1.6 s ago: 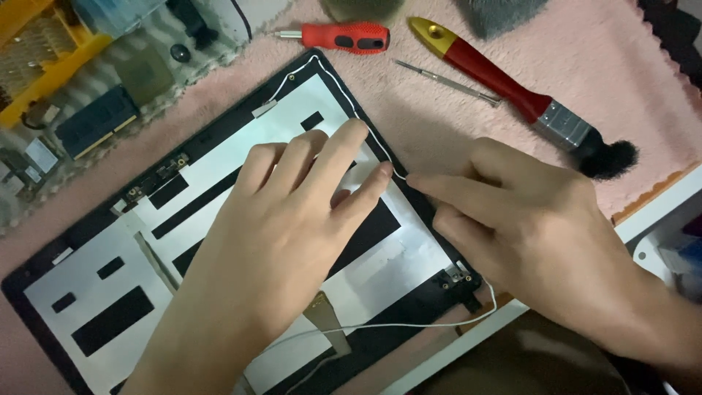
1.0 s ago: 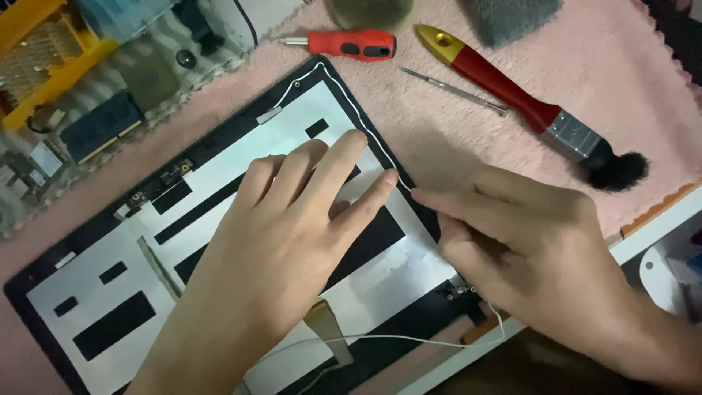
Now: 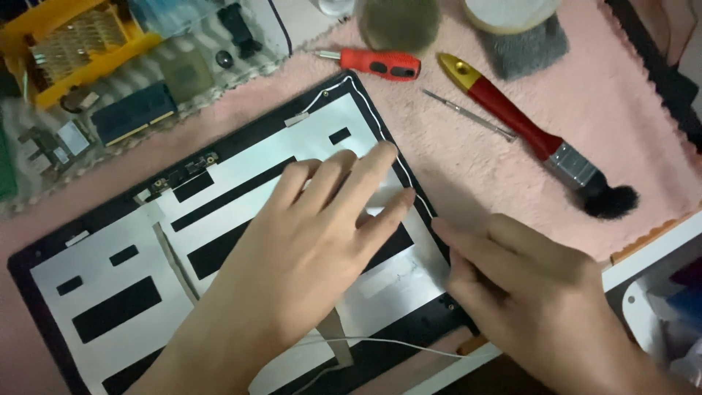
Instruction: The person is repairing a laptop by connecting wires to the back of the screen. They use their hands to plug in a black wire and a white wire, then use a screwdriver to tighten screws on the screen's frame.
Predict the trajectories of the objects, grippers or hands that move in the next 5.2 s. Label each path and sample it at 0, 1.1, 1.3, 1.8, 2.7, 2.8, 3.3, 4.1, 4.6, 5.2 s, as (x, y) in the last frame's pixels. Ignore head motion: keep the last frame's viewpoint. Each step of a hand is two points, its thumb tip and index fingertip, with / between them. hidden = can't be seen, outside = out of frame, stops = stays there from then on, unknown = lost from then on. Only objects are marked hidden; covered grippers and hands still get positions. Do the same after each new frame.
thin white wire: (430, 216) (443, 234) (439, 236) (436, 237) (455, 266) (456, 263) (459, 262) (454, 262) (449, 264) (463, 292)
left hand: (345, 218)/(389, 194) (367, 246)/(419, 223) (366, 251)/(418, 223) (369, 253)/(413, 224) (416, 294)/(424, 253) (416, 295)/(423, 254) (402, 286)/(424, 250) (396, 292)/(420, 246) (396, 290)/(420, 249) (383, 293)/(413, 264)
right hand: (457, 251)/(440, 229) (471, 280)/(449, 246) (455, 289)/(438, 250) (447, 291)/(437, 253) (517, 297)/(475, 280) (512, 293)/(476, 275) (513, 297)/(472, 263) (485, 334)/(454, 284) (477, 334)/(446, 272) (486, 331)/(467, 299)

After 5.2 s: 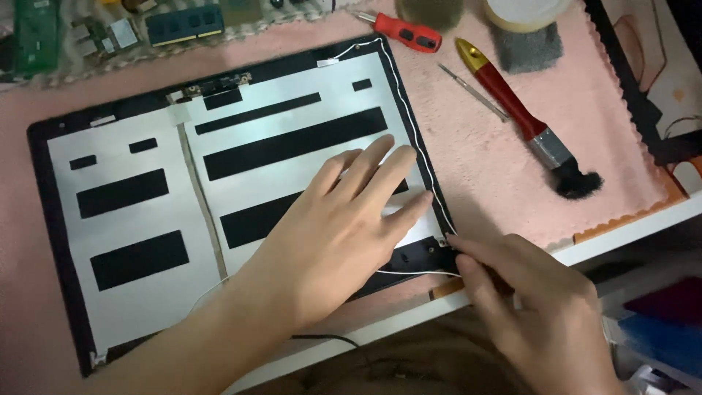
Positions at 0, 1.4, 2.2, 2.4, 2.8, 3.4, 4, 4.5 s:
thin white wire: (450, 227) (458, 243) (460, 245) (460, 245) (458, 245) (458, 244) (456, 238) (459, 235)
left hand: (377, 225)/(411, 195) (422, 289)/(405, 287) (430, 281)/(418, 274) (426, 271)/(412, 269) (416, 254)/(405, 253) (425, 252)/(416, 253) (429, 218)/(419, 224) (422, 251)/(426, 250)
right hand: (464, 262)/(451, 237) (478, 262)/(468, 253) (468, 265)/(471, 260) (472, 271)/(473, 260) (475, 276)/(472, 263) (469, 261)/(471, 250) (470, 255)/(460, 249) (471, 254)/(460, 246)

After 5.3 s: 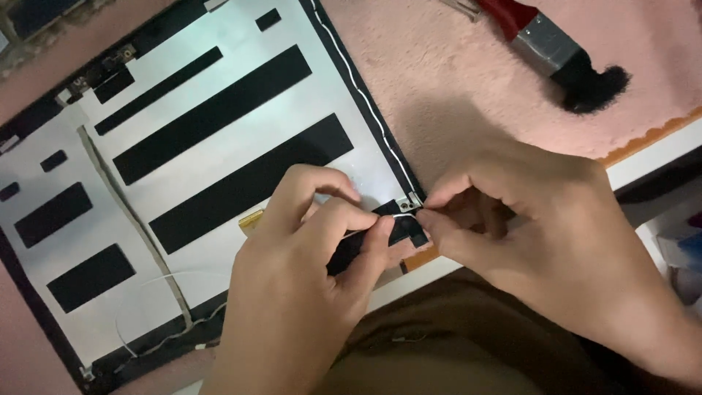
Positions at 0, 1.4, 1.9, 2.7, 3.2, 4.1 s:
thin white wire: (418, 202) (401, 209) (407, 200) (406, 195) stops
left hand: (386, 220)/(362, 236) (376, 237)/(380, 213) (372, 246)/(368, 244) (383, 233)/(373, 230) (370, 232)/(353, 256) (351, 276)/(387, 258)
right hand: (429, 217)/(434, 216) (410, 209)/(416, 212) (420, 203)/(423, 205) (422, 214)/(425, 214) (419, 210)/(438, 229) (412, 208)/(431, 225)

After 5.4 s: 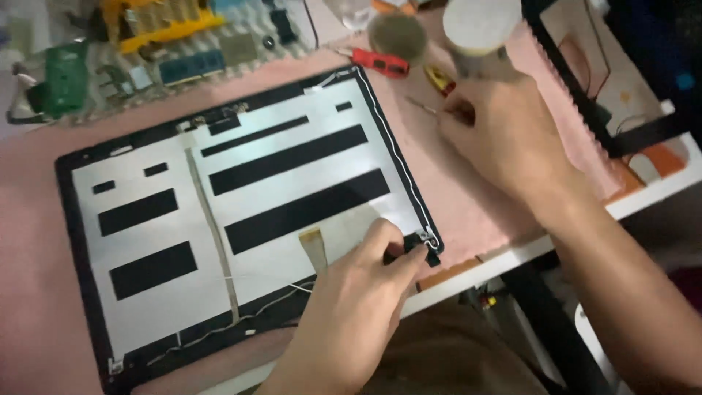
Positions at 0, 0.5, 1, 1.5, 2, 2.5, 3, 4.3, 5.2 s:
thin silver precision screwdriver: (433, 112) (499, 202) (505, 221) (495, 227) (503, 223) (505, 224) (499, 235) (493, 220) (487, 223)
left hand: (400, 277)/(416, 265) (396, 278)/(415, 258) (407, 269)/(422, 245) (415, 268)/(424, 242) (416, 266)/(416, 258) (420, 252)/(401, 268) (421, 251)/(403, 267) (421, 267)/(418, 259) (413, 257)/(421, 238)
right hand: (450, 115)/(455, 123) (496, 220)/(490, 199) (483, 233)/(492, 226) (460, 236)/(483, 228) (472, 229)/(496, 226) (474, 231)/(497, 227) (462, 244)/(480, 240) (461, 231)/(476, 225) (459, 232)/(471, 227)

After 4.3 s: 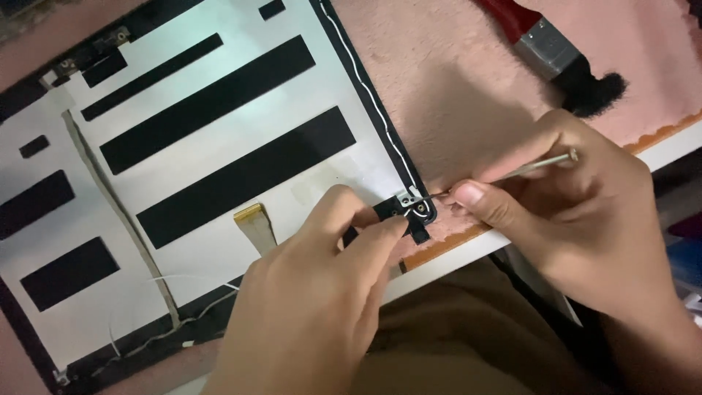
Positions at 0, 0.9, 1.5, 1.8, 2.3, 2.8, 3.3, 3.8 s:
thin white wire: (418, 192) (416, 199) (416, 196) (414, 193) (413, 194) (413, 193) (409, 198) (396, 197)
thin silver precision screwdriver: (505, 176) (496, 181) (500, 183) (499, 180) (497, 181) (503, 178) (499, 187) (488, 195)
left hand: (398, 248)/(396, 235) (387, 235)/(396, 207) (384, 240)/(395, 204) (375, 238)/(391, 195) (380, 241)/(388, 194) (386, 243)/(388, 202) (366, 232)/(372, 208) (347, 202)/(358, 189)
right hand: (454, 194)/(477, 184) (453, 195)/(471, 187) (443, 196)/(435, 199) (453, 192)/(471, 188) (455, 189)/(475, 180) (460, 194)/(475, 178) (445, 208)/(467, 198) (440, 215)/(464, 205)

